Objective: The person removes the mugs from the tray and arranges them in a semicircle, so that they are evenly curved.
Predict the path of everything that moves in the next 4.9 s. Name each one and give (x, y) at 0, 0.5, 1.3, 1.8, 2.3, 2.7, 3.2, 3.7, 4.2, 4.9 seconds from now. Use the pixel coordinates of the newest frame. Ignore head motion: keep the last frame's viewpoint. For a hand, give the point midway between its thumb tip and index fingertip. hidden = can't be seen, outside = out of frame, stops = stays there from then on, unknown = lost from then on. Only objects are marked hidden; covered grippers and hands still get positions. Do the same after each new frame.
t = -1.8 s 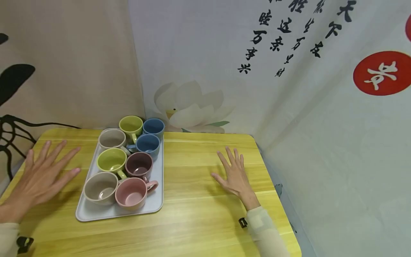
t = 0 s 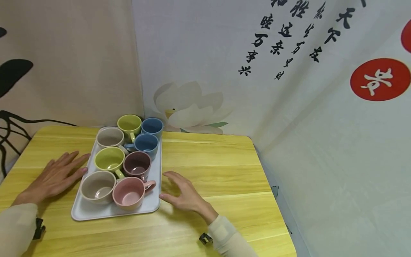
pink mug: (129, 193) (129, 193) (129, 193) (130, 194) (130, 195) (129, 196) (134, 199) (156, 196) (183, 181) (211, 167)
right hand: (158, 183) (149, 185) (146, 188) (145, 192) (143, 195) (143, 199) (148, 199) (168, 196) (192, 186) (215, 177)

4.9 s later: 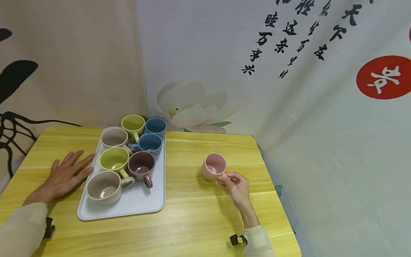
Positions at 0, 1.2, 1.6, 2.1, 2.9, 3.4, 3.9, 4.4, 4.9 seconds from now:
pink mug: (215, 166) (259, 171) (266, 176) stops
right hand: (219, 176) (252, 179) (256, 182) (258, 181) (258, 183) (257, 177) (224, 168) (192, 166) (168, 171)

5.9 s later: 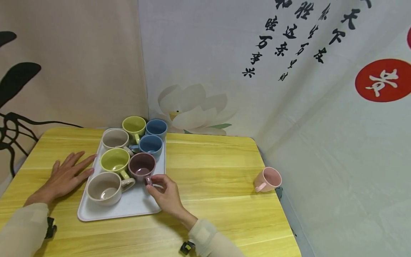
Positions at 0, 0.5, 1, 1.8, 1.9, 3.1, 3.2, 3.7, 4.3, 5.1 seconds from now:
dark purple mug: (142, 167) (142, 168) (143, 167) (147, 172) (149, 173) (184, 164) (188, 163) (206, 155) (220, 151) (237, 152)
right hand: (145, 182) (143, 183) (144, 183) (151, 187) (154, 187) (184, 179) (188, 178) (202, 170) (216, 166) (230, 164)

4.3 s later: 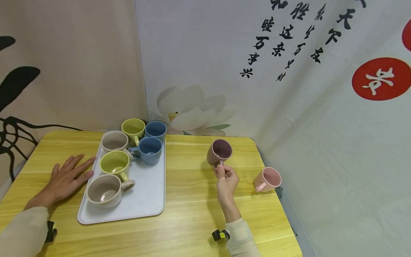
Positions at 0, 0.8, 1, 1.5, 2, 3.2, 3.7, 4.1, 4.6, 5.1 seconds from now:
dark purple mug: (220, 152) (237, 152) (239, 153) (248, 154) (255, 155) (259, 160) stops
right hand: (215, 167) (229, 164) (232, 165) (239, 164) (244, 163) (246, 166) (247, 167) stops

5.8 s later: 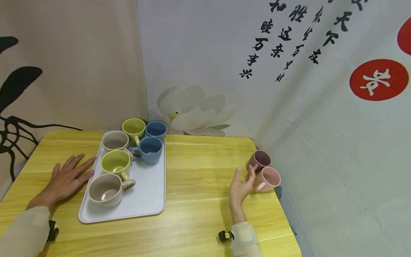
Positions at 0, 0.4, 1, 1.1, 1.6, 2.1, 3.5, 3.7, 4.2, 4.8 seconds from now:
right hand: (240, 167) (230, 163) (209, 161) (205, 160) (186, 161) (173, 162) (150, 159) (147, 160) (138, 162) (131, 165)

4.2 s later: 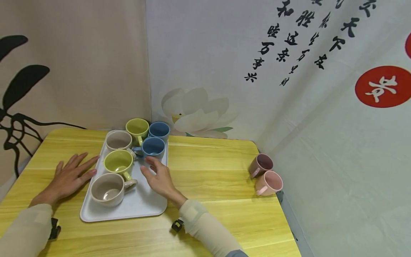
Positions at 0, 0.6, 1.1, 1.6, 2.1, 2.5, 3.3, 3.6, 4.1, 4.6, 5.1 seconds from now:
beige mug: (108, 189) (108, 189) (108, 189) (108, 189) (108, 190) (110, 190) (123, 194) (134, 195) (151, 190) (172, 178) (184, 168)
right hand: (140, 162) (134, 165) (128, 182) (127, 189) (126, 190) (127, 189) (142, 192) (151, 192) (166, 190) (184, 183) (194, 175)

